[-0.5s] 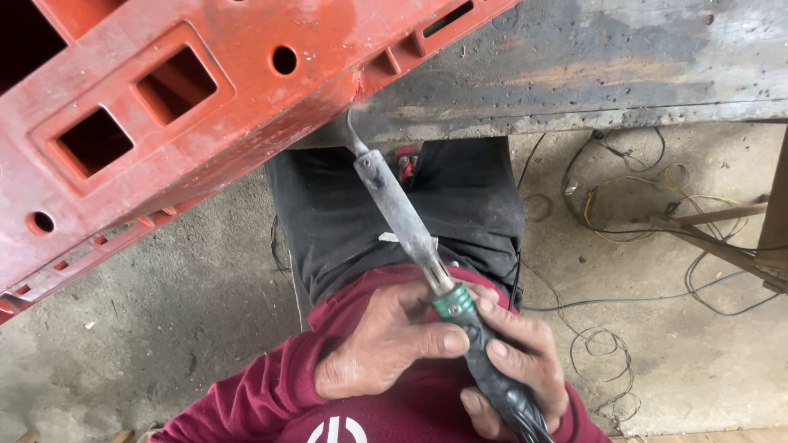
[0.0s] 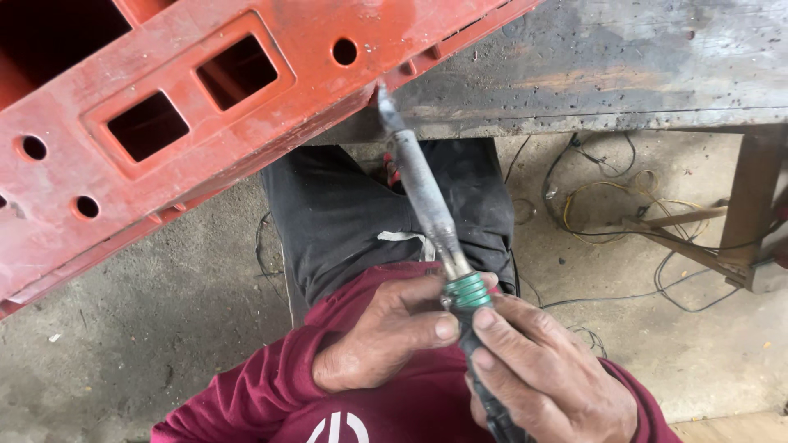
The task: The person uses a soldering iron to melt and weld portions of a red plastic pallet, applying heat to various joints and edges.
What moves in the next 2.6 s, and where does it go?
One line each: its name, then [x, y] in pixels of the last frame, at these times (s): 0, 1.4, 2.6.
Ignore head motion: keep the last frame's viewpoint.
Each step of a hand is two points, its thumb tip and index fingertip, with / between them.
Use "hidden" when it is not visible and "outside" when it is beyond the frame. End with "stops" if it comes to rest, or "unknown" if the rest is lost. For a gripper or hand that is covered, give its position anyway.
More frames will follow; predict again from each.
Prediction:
soldering iron with green collar and black handle: [454, 261] [389, 271] [449, 244]
left hand: [454, 324]/[488, 284] [364, 327]/[437, 323] [471, 331]/[457, 283]
right hand: [469, 365]/[489, 348] [399, 358]/[393, 365] [488, 312]/[470, 252]

